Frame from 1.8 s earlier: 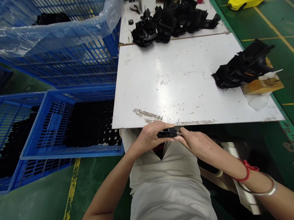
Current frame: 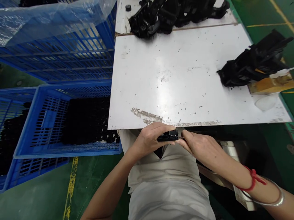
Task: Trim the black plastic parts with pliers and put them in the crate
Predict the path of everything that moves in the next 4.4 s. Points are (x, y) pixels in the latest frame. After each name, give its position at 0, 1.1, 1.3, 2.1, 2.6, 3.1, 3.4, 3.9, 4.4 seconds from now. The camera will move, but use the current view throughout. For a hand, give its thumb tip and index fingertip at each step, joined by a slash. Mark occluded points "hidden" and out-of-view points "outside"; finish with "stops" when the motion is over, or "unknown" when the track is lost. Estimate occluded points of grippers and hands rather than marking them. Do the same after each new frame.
black plastic part: (168, 136) (169, 136) (170, 137) (169, 137) (170, 137) (170, 137) (169, 137) (170, 137) (173, 147)
red-handled pliers: (181, 137) (182, 138) (182, 139) (183, 141) hidden hidden hidden (188, 139) (196, 161)
left hand: (176, 144)/(176, 129) (176, 144)/(177, 130) (177, 145)/(177, 131) (175, 145)/(177, 131) (175, 145)/(178, 131) (175, 145)/(178, 131) (176, 145)/(176, 131) (177, 145)/(177, 131) (179, 154)/(180, 140)
right hand: (178, 141)/(185, 142) (178, 142)/(183, 141) (179, 142)/(187, 142) (182, 142)/(189, 147) (192, 146)/(190, 149) (198, 145)/(192, 150) (197, 145)/(190, 149) (189, 145)/(192, 149) (186, 134)/(182, 141)

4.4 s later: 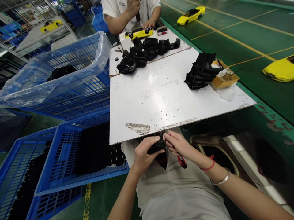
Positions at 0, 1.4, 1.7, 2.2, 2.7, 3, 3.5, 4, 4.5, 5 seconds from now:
black plastic part: (157, 145) (160, 158) (160, 159) (143, 141) stops
red-handled pliers: (177, 153) (177, 154) (176, 151) (161, 142) (158, 139) (157, 139) (158, 139) hidden hidden hidden
left hand: (163, 150)/(160, 138) (164, 166)/(155, 144) (168, 168)/(162, 143) (151, 147)/(146, 137) (149, 145)/(146, 135) stops
right hand: (163, 133)/(166, 140) (164, 152)/(160, 147) (164, 149)/(163, 148) (164, 146)/(160, 142) (165, 139)/(161, 138) (169, 138)/(161, 138) (168, 138)/(163, 139) (165, 138)/(161, 140) (167, 139)/(162, 141) (167, 139)/(162, 141)

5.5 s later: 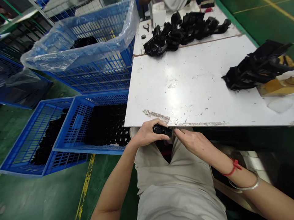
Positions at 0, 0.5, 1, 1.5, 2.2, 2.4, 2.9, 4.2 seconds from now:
right hand: (186, 136)/(179, 137) (183, 136)/(178, 137) (184, 135)/(177, 136) (184, 134)/(178, 135) (179, 137)/(181, 141) (179, 137)/(180, 141) (179, 137)/(180, 141) (176, 136)/(181, 140)

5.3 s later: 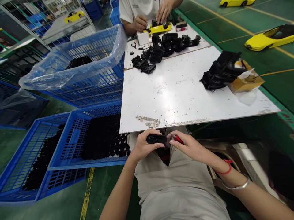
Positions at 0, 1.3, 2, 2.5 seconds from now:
black plastic part: (157, 140) (155, 73) (152, 61) (152, 58)
red-handled pliers: (178, 139) (205, 103) (197, 102) (198, 102)
left hand: (164, 146)/(159, 135) (154, 83)/(156, 77) (153, 61)/(153, 57) (155, 71)/(151, 56)
right hand: (170, 141)/(169, 139) (209, 103)/(204, 100) (201, 100)/(198, 100) (202, 100)/(198, 101)

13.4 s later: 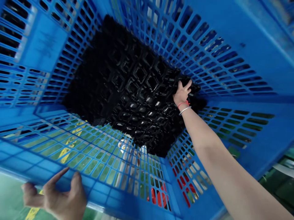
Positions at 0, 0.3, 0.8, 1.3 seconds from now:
stack of black plastic parts: (185, 86) (184, 86) (186, 101) (166, 161)
left hand: (79, 172)/(64, 163) (77, 173)/(64, 166) (71, 176)/(61, 172) (62, 190)/(50, 182)
right hand: (175, 95)/(177, 83) (175, 94)/(178, 85) (182, 109)/(180, 98) (182, 171)/(178, 149)

